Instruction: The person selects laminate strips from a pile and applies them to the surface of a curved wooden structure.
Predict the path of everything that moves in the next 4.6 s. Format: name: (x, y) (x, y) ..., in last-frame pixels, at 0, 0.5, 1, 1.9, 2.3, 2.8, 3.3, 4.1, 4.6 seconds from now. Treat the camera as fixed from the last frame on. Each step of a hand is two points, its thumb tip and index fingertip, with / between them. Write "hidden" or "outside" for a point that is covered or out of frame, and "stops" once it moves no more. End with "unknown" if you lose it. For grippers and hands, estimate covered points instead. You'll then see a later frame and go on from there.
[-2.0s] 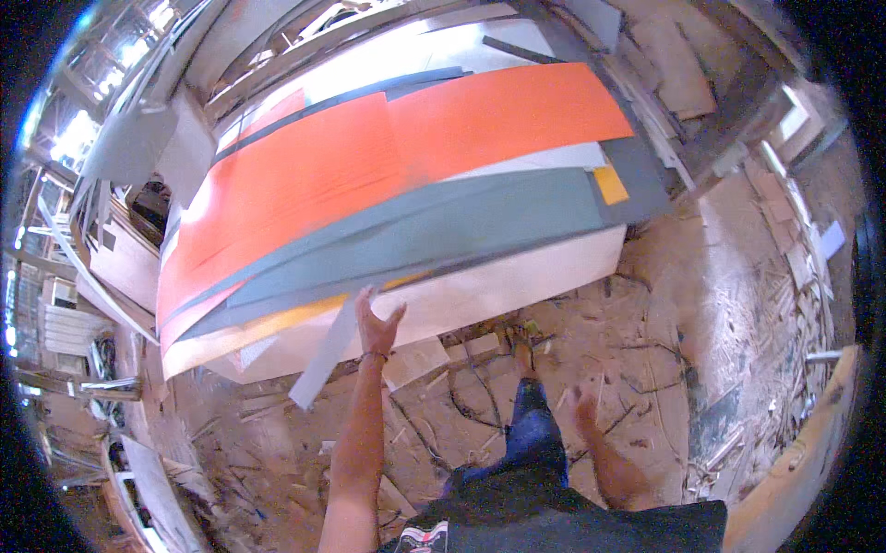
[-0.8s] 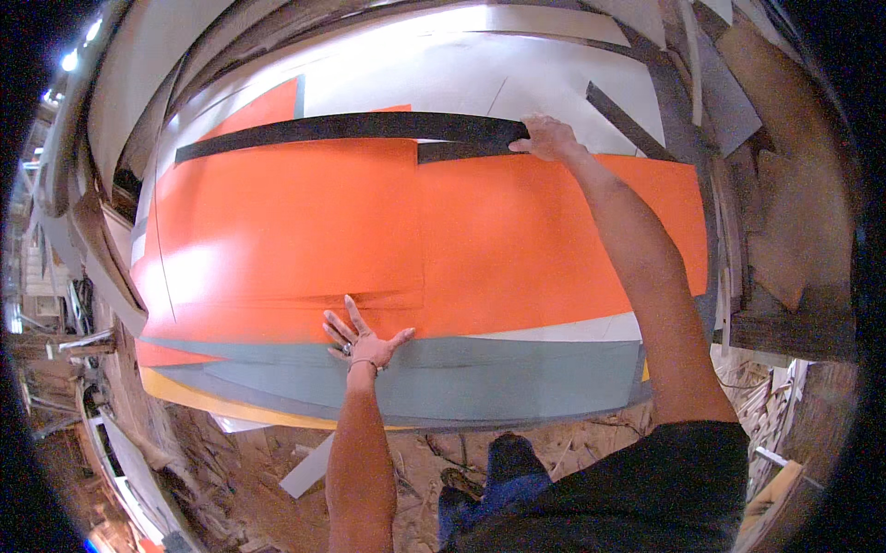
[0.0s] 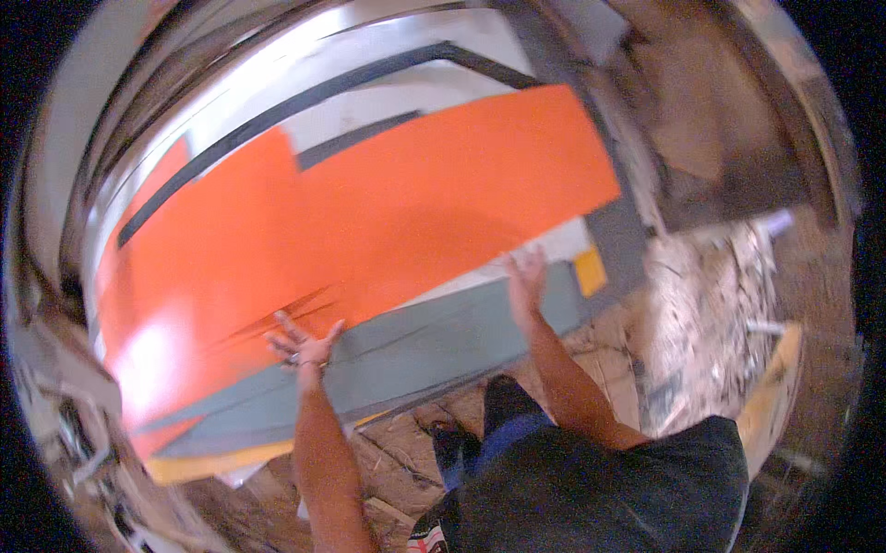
long orange laminate sheet: (395, 214) (431, 212) (432, 189) (219, 194) (197, 181) (358, 138) (327, 145) (233, 349) (233, 349)
wide orange laminate sheet: (208, 256) (208, 256) (211, 257) (134, 309) (129, 313) (132, 304) (152, 293) (148, 339) (148, 339)
wide white laminate strip: hidden hidden hidden (478, 251) (478, 251) (444, 245) (459, 307) (520, 344) (524, 371)
narrow white laminate strip: hidden hidden hidden (384, 229) (384, 229) (384, 229) (384, 229) (300, 397) (352, 407)
right hand: (501, 258)/(536, 246) (530, 220)/(530, 226) (537, 182)/(534, 166) (568, 1)/(530, 1) (478, 122)/(509, 66) (474, 208)/(468, 155) (519, 317)/(493, 257) (577, 387)/(580, 343) (573, 398)/(574, 354)

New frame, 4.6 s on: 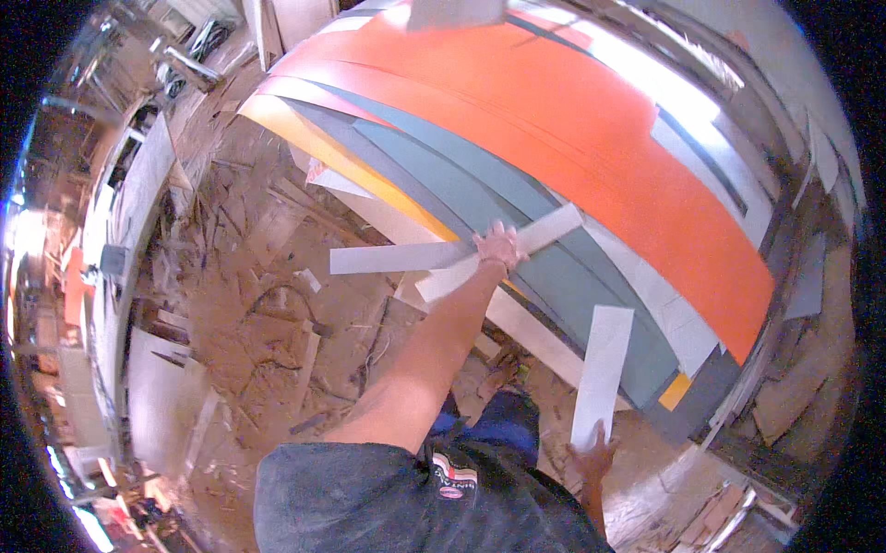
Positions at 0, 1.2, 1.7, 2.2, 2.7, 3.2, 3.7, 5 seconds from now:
wide white laminate strip: (602, 376) (241, 364) (233, 365) (285, 320) (455, 252) (654, 173) stops
narrow white laminate strip: (501, 253) (264, 385) (256, 386) (284, 341) (405, 244) (634, 208) stops
left hand: (522, 255)/(507, 234) (249, 380)/(257, 375) (253, 380)/(260, 363) (287, 339)/(289, 325) (381, 355)/(400, 345) (379, 374)/(377, 371) (386, 372)/(380, 375) (258, 303)/(262, 305)
right hand: (571, 446)/(612, 417) (279, 384)/(270, 355) (271, 380)/(263, 361) (337, 381)/(346, 361) (451, 378)/(465, 358) (517, 303)/(517, 294) (391, 358)/(388, 326) (234, 242)/(246, 237)

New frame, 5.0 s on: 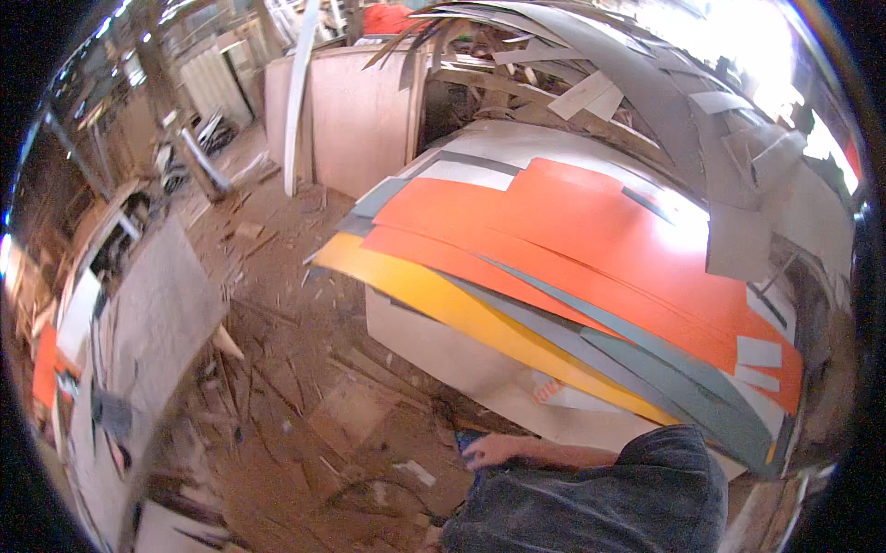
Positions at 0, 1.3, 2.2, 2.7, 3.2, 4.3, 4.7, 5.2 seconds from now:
short pale laminate strip: hidden (379, 262) (388, 246) (404, 231) (383, 226) (389, 259) (388, 218) (389, 161)
long notched white laminate strip: hidden hidden (492, 215) (441, 239) (421, 202) (555, 219) stops
long grey laminate strip: hidden (711, 93) (711, 93) (711, 93) (711, 93) (711, 93) (711, 93) (653, 106)
left hand: (446, 510)/(445, 510) (387, 265)/(402, 268) (377, 235)/(404, 248) (415, 244)/(423, 243) (391, 241)/(398, 237) (390, 247)/(396, 248) (345, 258)/(344, 262) (401, 155)/(399, 159)
right hand: (470, 464)/(469, 454) (457, 277)/(461, 269) (395, 298)/(395, 301) (415, 310)/(424, 315) (402, 306)/(408, 306) (623, 215)/(638, 217) (712, 110)/(709, 113) (644, 143)/(650, 146)

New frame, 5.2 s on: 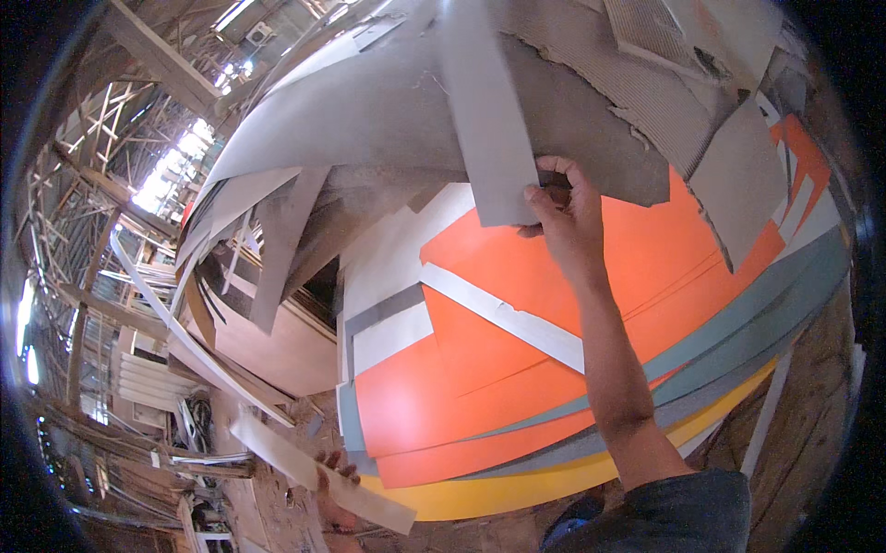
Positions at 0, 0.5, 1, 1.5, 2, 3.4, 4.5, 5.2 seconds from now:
short pale laminate strip: (321, 478) (369, 434) (333, 512) (314, 552) hidden outside hidden hidden
long grey laminate strip: (487, 111) (494, 128) (357, 421) outside outside outside hidden hidden
left hand: (322, 471)/(323, 452) (359, 435)/(385, 405) (378, 496)/(435, 465) outside/(359, 546) outside outside unknown
right hand: (532, 187)/(539, 173) (532, 222)/(540, 183) (540, 526)/(534, 518) (523, 511)/(514, 495) (534, 512)/(529, 501) outside outside unknown

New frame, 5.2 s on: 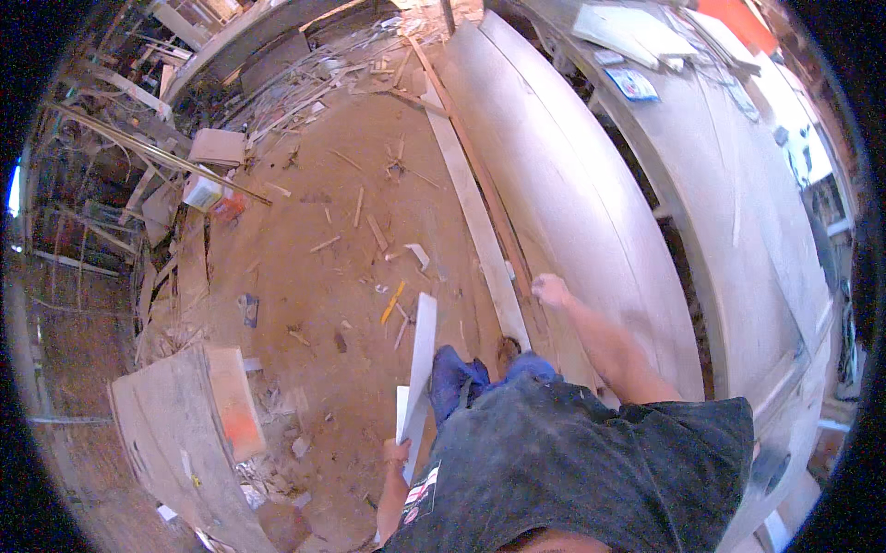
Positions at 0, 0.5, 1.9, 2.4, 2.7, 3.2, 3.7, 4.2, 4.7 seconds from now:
short pale laminate strip: (401, 422) (383, 259) (331, 48) (354, 31) (354, 30) (356, 30) outside outside outside
long grey laminate strip: (418, 387) (395, 246) (340, 49) (376, 34) (374, 40) (378, 42) outside outside outside
short dusty laminate offcut: hidden hidden (441, 19) (441, 19) (441, 18) (443, 18) outside outside outside
left hand: (412, 439)/(407, 444) (393, 275)/(389, 280) (332, 53)/(328, 56) (352, 28)/(348, 32) (353, 23)/(349, 28) (354, 22)/(349, 27) outside outside outside
right hand: (531, 289)/(533, 286) (548, 244)/(553, 248) (411, 55)/(418, 60) (429, 34)/(433, 38) (437, 34)/(442, 38) (444, 36)/(448, 36) outside outside outside

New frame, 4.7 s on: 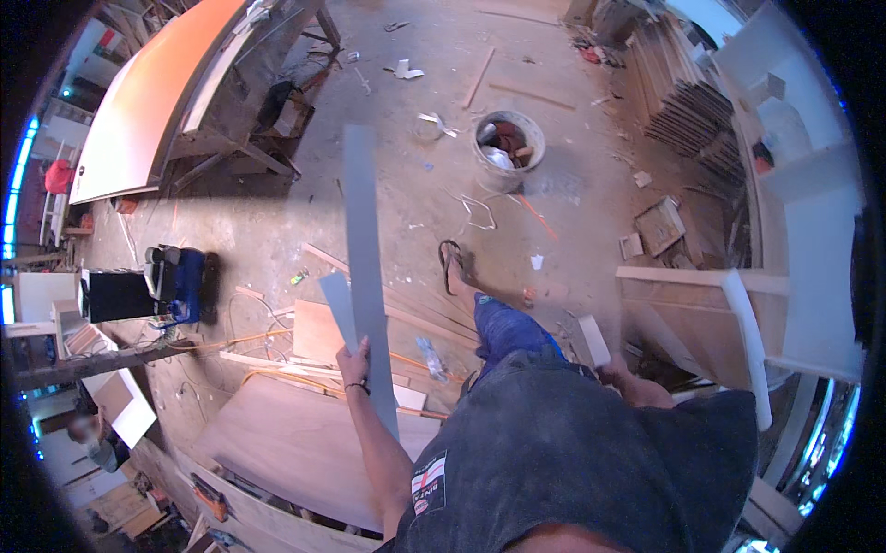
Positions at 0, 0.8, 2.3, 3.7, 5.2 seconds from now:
short pale laminate strip: (341, 315) (304, 170) outside outside (133, 32)
long grey laminate strip: (365, 276) (321, 165) outside outside (139, 32)
short dusty laminate offcut: (594, 341) (409, 43) outside outside (155, 13)
left hand: (366, 337)/(366, 341) (318, 178)/(314, 184) outside outside (134, 29)/(133, 32)
right hand: (595, 368)/(601, 359) (437, 72)/(441, 75) outside outside (157, 14)/(156, 16)

